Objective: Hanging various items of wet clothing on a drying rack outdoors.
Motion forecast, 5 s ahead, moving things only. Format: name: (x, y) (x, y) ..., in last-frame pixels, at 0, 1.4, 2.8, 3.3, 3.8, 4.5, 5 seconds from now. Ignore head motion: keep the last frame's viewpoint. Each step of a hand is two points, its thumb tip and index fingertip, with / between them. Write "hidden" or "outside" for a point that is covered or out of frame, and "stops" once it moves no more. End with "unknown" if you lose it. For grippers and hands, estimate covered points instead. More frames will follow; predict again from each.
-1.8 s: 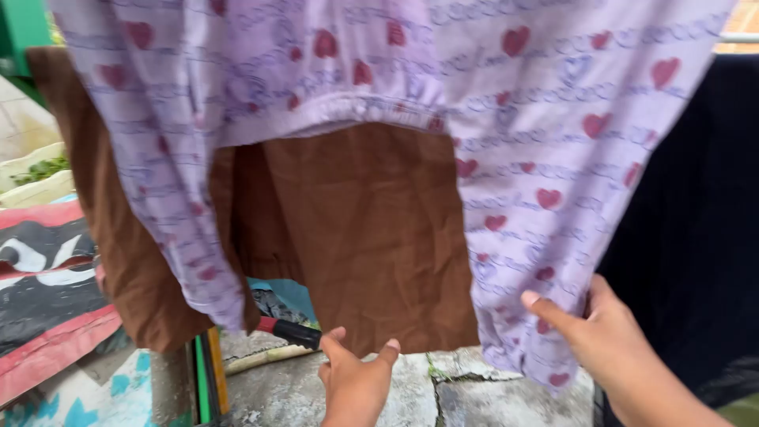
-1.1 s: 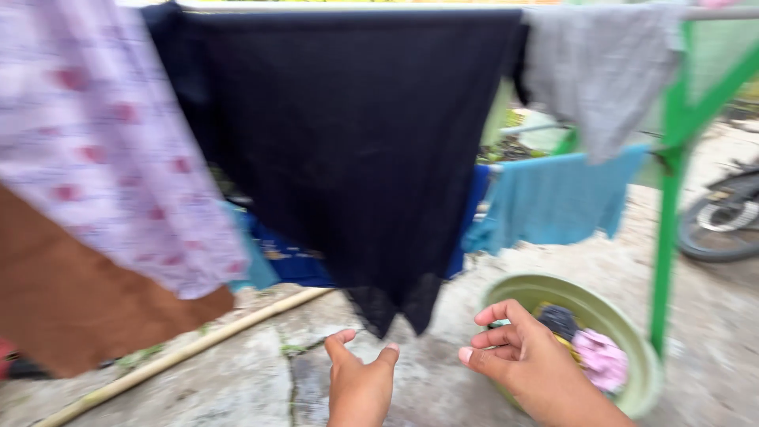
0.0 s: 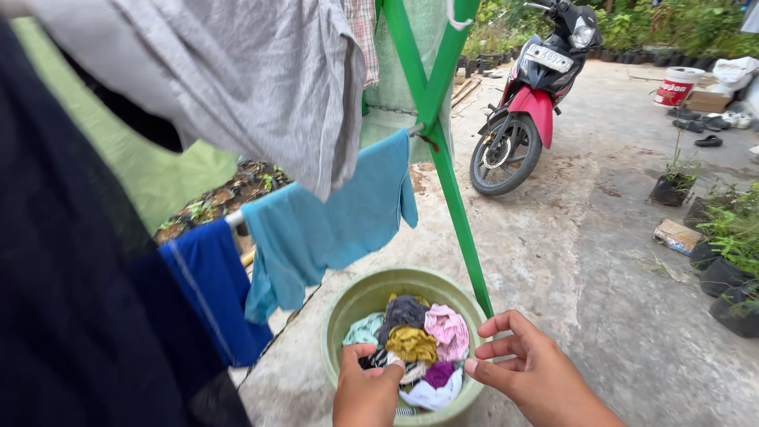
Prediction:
left hand: (399, 367)/(370, 353) (435, 241)/(435, 242) (432, 238)/(432, 238) (440, 247)/(440, 248) (431, 292)/(428, 292) (426, 364)/(424, 355) (412, 373)/(408, 367)
right hand: (465, 364)/(481, 341) (498, 249)/(503, 237) unknown

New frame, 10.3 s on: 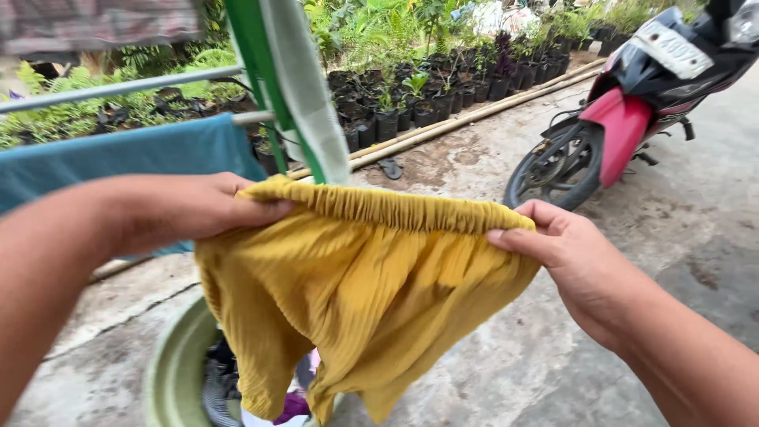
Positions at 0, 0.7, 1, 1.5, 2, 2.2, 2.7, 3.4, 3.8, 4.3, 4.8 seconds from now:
mustard yellow ribbed shorts: (350, 285) (476, 240) (461, 173) (440, 95) (419, 75) (401, 60) (330, 29) outside outside (183, 1) (148, 2)
left hand: (292, 214)/(292, 232) (384, 197)/(348, 167) (360, 113)/(354, 102) (358, 60)/(352, 48) (340, 39)/(324, 45) (324, 26)/(304, 26) outside outside outside outside outside
right hand: (494, 237)/(495, 236) (559, 201)/(569, 201) (533, 144)/(560, 145) (503, 61)/(513, 52) (457, 44)/(461, 50) (434, 22)/(432, 36) outside outside outside outside outside

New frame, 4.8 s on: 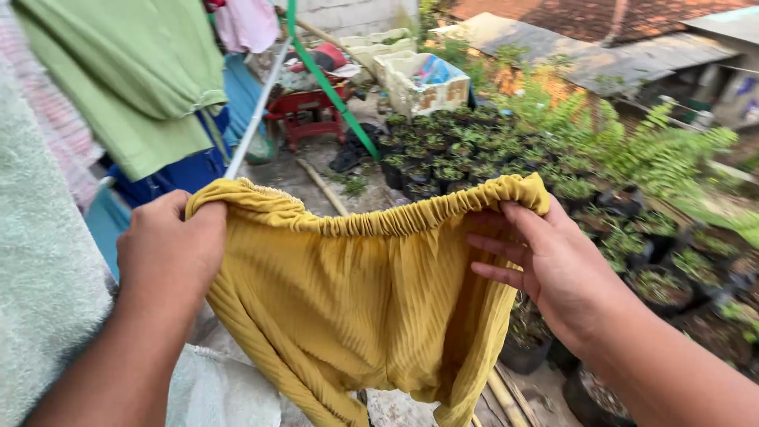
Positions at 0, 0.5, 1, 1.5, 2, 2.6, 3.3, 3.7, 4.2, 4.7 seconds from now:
mustard yellow ribbed shorts: (368, 297) (336, 230) (308, 225) (285, 202) (260, 190) (177, 244) (206, 289) (242, 284) (226, 285) (247, 260)
left hand: (215, 204)/(205, 222) (166, 197)/(140, 201) (152, 208)/(137, 205) (145, 194)/(139, 208) (99, 250)/(46, 248) (58, 341)/outside (58, 382)/outside (170, 373)/outside (136, 401)/(125, 412) (101, 389)/(77, 379)
right hand: (511, 199)/(492, 198) (412, 127)/(401, 136) (369, 129)/(362, 134) (340, 124)/(333, 128) (285, 155)/(291, 140) (224, 215)/(178, 173) (207, 259)/(153, 228) (236, 244)/(233, 224) (259, 226)/(267, 214) (268, 193)/(257, 181)

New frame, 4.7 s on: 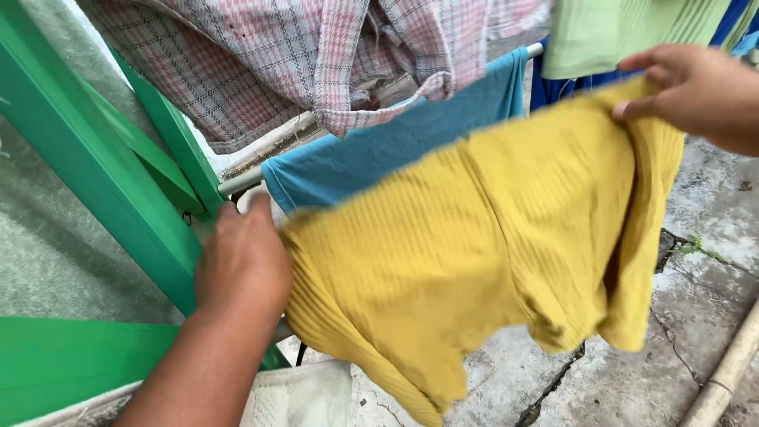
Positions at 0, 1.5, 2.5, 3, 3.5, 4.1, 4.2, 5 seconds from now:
mustard yellow ribbed shorts: (474, 243) (453, 273) (423, 283) (527, 143) stops
left hand: (261, 231)/(263, 199) (310, 286)/(302, 275) (299, 251)/(287, 241) (373, 316)/(364, 297) (399, 314)/(394, 278) (513, 234)/(518, 231) (500, 272)/(511, 267) (6, 308)/outside
right hand: (619, 113)/(624, 78) (550, 162)/(552, 139) (510, 157)/(512, 168) (484, 254)/(496, 260) (477, 253)/(487, 262) (520, 213)/(517, 234) (505, 226)/(499, 249) (32, 282)/(72, 255)

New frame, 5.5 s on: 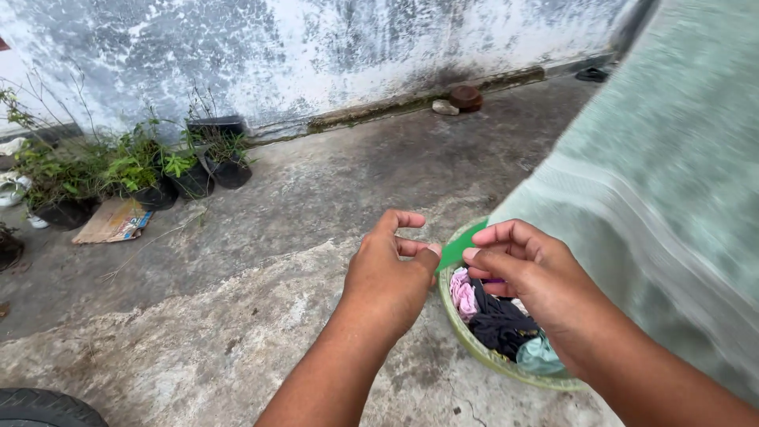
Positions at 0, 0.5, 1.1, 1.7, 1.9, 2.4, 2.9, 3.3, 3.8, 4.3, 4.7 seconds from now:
left hand: (435, 250)/(419, 224) (405, 160)/(394, 152) (381, 107)/(379, 105) (415, 93)/(416, 92) (459, 79)/(460, 79) (611, 64)/(614, 65) (752, 96)/(756, 100) outside (728, 260)/(737, 268) (626, 344)/(634, 351) (560, 364)/(570, 382)
right hand: (470, 246)/(471, 247) (425, 140)/(431, 143) (406, 99)/(411, 105) (437, 83)/(444, 91) (479, 72)/(485, 80) (628, 57)/(634, 68) outside outside (723, 262)/(724, 283) (630, 346)/(628, 367) (544, 375)/(536, 391)

